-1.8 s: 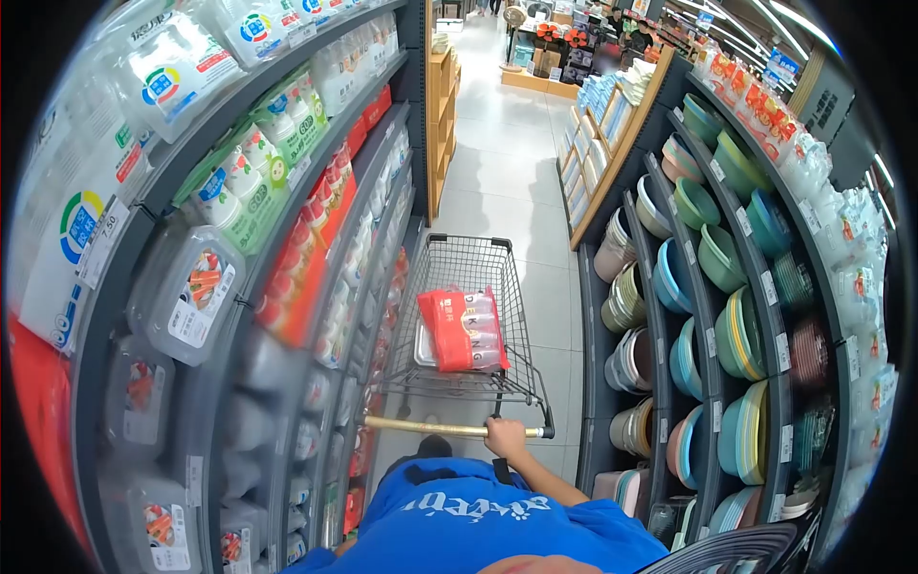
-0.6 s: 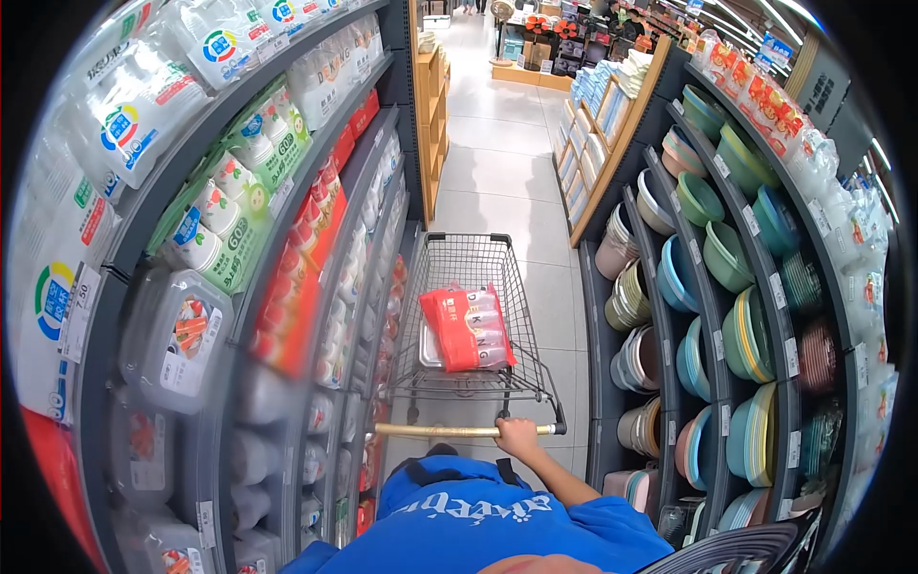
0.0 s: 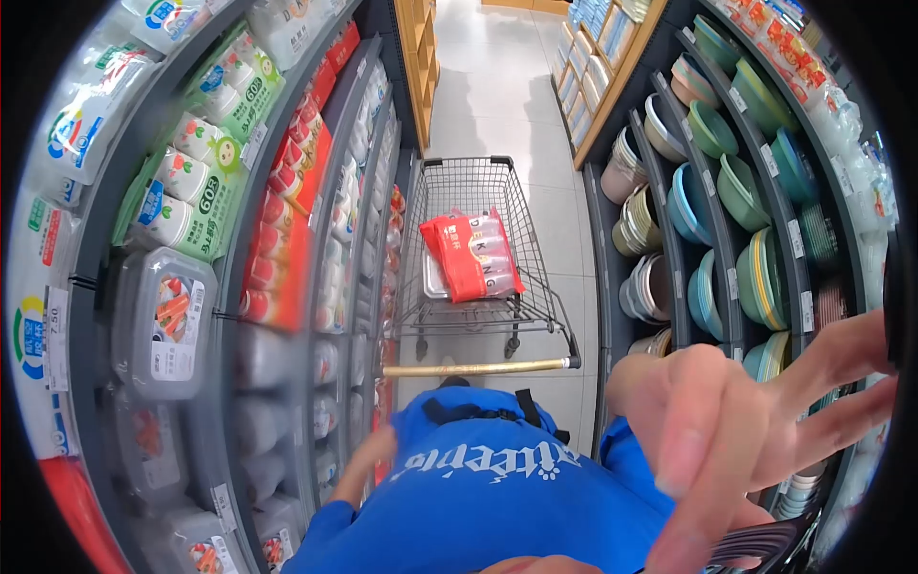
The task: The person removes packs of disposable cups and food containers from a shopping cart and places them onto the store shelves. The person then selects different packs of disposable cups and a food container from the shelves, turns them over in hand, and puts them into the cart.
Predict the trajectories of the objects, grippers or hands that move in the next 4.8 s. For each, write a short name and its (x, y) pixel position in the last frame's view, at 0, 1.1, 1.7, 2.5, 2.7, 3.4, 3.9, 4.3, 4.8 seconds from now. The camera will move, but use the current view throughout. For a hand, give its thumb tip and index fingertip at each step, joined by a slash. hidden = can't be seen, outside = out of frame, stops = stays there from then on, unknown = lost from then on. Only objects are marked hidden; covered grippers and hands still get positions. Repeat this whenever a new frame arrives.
wire shopping cart: (476, 265) (447, 191) (439, 116) (445, 106) (444, 108) (465, 164) stops
red pack of clear disposable cups: (475, 257) (475, 257) (475, 257) (444, 120) (450, 138) (441, 43) (427, 31) (421, 66) (361, 28)
left hand: (395, 442)/(390, 439) (427, 310)/(402, 309) (413, 196)/(397, 212) (428, 132)/(419, 136) (439, 141)/(436, 146) (419, 60)/(415, 63) (390, 50)/(386, 50) (391, 82)/(388, 86) (360, 55)/(337, 53)
right hand: (646, 560)/(759, 482) (514, 286)/(526, 297) (498, 184)/(508, 194) (486, 139)/(491, 145) (473, 126)/(475, 133) (465, 55)/(473, 59) (473, 26)/(472, 26) (470, 53)/(468, 55) (485, 98)/(486, 99)

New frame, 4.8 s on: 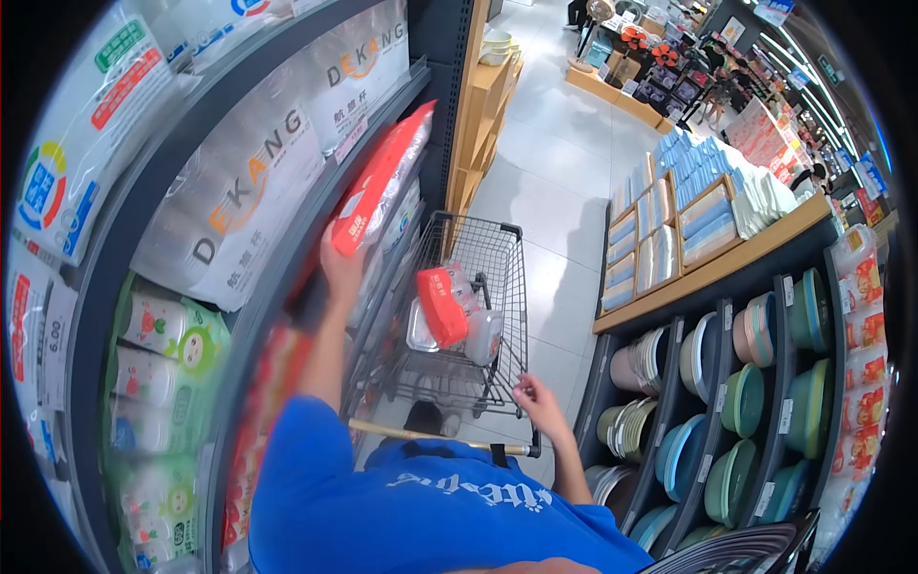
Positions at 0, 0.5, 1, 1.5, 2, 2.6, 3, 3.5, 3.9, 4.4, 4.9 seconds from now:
wire shopping cart: (466, 323) (468, 315) (468, 317) (465, 342) (463, 389) (423, 477) (404, 518) (389, 550) (380, 570) outside outside
red pack of clear disposable cups: (384, 179) (387, 164) stops
left hand: (369, 240)/(337, 222) (378, 180)/(349, 183) (387, 224)/(358, 206) (405, 428)/(395, 420) (391, 457)/(377, 452) (363, 528)/(345, 507) (352, 556)/(333, 537) outside outside outside outside
right hand: (514, 392)/(517, 379) (503, 456)/(507, 446) (496, 454)/(499, 437) (482, 455)/(499, 454) (499, 484)/(502, 490) (461, 556)/(464, 560) outside unknown

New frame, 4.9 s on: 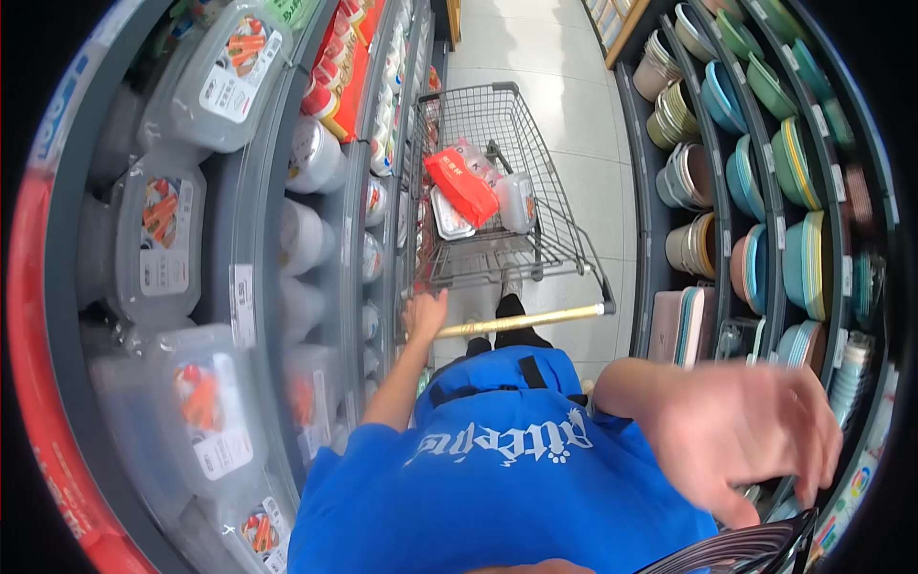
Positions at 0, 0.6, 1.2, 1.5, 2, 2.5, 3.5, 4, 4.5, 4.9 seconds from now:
wire shopping cart: (491, 198) (490, 170) (494, 169) (495, 170) (508, 245) stops
pack of clear plastic food containers: (516, 202) (516, 200) (522, 196) (487, 155) (493, 129) (480, 147) (506, 139) (505, 129) stops
left hand: (445, 293)/(429, 304) (441, 300)/(441, 303) (443, 286)/(443, 289) (441, 279)/(438, 282) (434, 161)/(394, 119) (384, 199)/(354, 157) (383, 187)/(381, 148) (394, 203)/(388, 154) (404, 203)/(395, 153) (402, 201)/(390, 153)
right hand: (750, 538)/(826, 482) (512, 192)/(503, 172) (517, 191)/(504, 186) (513, 160)/(502, 125) (586, 95)/(565, 83) (581, 157)/(591, 108) (626, 127)/(593, 98) (642, 123)/(600, 96) (657, 129)/(608, 103) (653, 127)/(607, 100)

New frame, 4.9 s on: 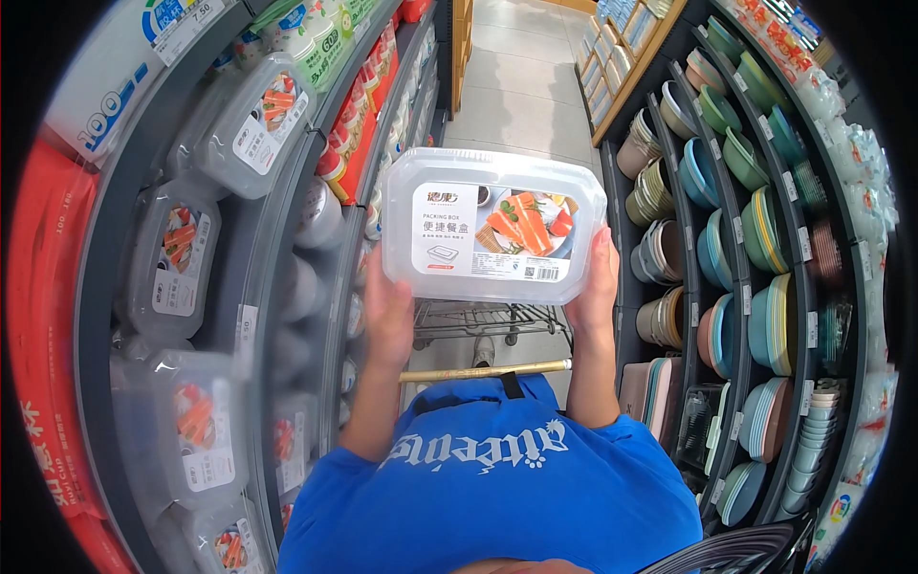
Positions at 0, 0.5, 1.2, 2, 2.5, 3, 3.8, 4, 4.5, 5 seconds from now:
pack of clear plastic food containers: (493, 225) (491, 225) (486, 223) (491, 225) (492, 229) (492, 229) (482, 227) (472, 227) (452, 259) (437, 306)

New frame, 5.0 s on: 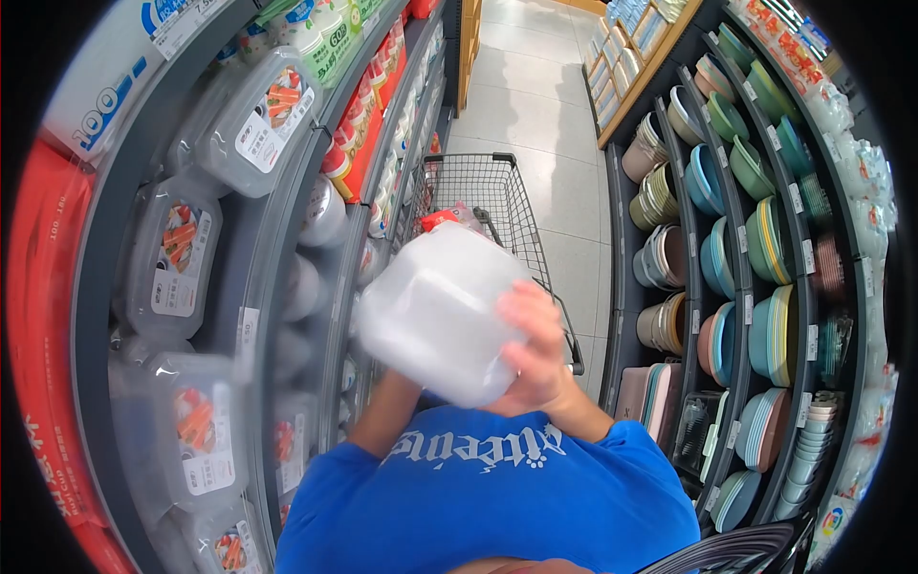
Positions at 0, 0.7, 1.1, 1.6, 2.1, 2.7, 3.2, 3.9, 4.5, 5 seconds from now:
wire shopping cart: (488, 215) (488, 215) (488, 215) (488, 215) (488, 215) (488, 215) (488, 215) (488, 215) (467, 273) (466, 258)
pack of clear plastic food containers: (445, 314) (490, 250) (500, 248) (471, 247) (463, 248) (379, 218) (203, 250) (203, 262) stops
left hand: (449, 290)/(446, 270) (431, 311)/(438, 265) (431, 304)/(421, 245) (359, 277)/(387, 247) (352, 277)/(385, 248) (313, 343)/(268, 284) (222, 352)/(159, 356) (284, 356)/(251, 349) (421, 378)/(422, 372) (434, 362)/(422, 373)
right hand: (464, 386)/(491, 349) (581, 286)/(584, 231) (604, 261)/(570, 230) (557, 291)/(555, 243) (547, 293)/(546, 239) (461, 232)/(472, 167) (239, 226)/(238, 140) (421, 425)/(424, 416) outside (515, 340)/(522, 331)

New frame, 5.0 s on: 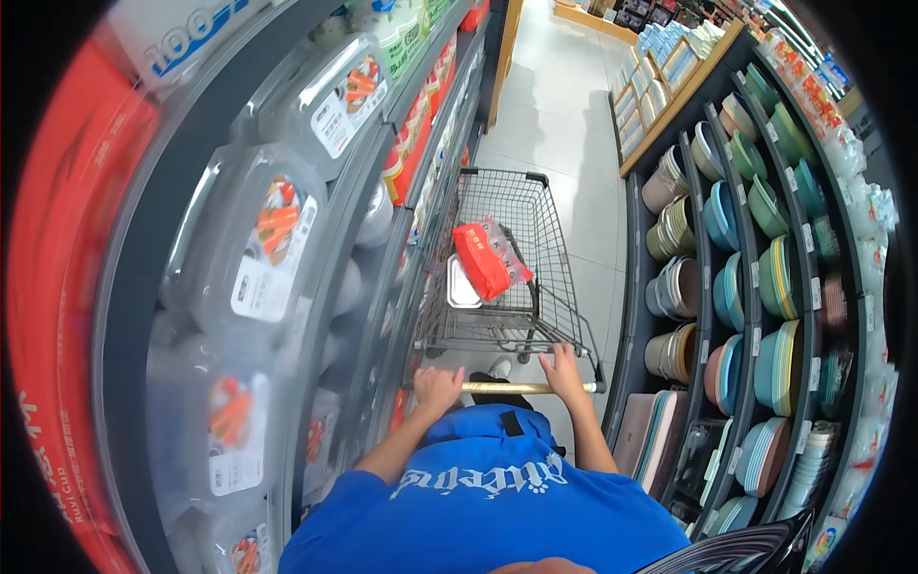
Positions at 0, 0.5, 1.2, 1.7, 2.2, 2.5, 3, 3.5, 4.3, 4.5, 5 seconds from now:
wire shopping cart: (505, 273) (534, 247) (555, 184) (544, 135) (541, 106) (538, 98) (545, 86) (551, 83) (544, 87) (542, 84) (535, 81)
left hand: (462, 372)/(448, 382) (467, 334)/(462, 340) (498, 245)/(495, 247) (514, 200)/(507, 196) (509, 145)/(506, 147) (509, 136)/(503, 140) (512, 121)/(506, 124) (519, 124)/(513, 126) (503, 121)/(499, 125) (502, 118)/(498, 124) (496, 111)/(493, 116)
right hand: (542, 356)/(549, 348) (580, 328)/(582, 332) (612, 262)/(612, 268) (604, 201)/(606, 213) (603, 168)/(605, 178) (596, 153)/(599, 163) (592, 134)/(597, 144) (599, 128)/(602, 134) (582, 132)/(589, 139) (573, 125)/(579, 131) (538, 116)/(535, 121)

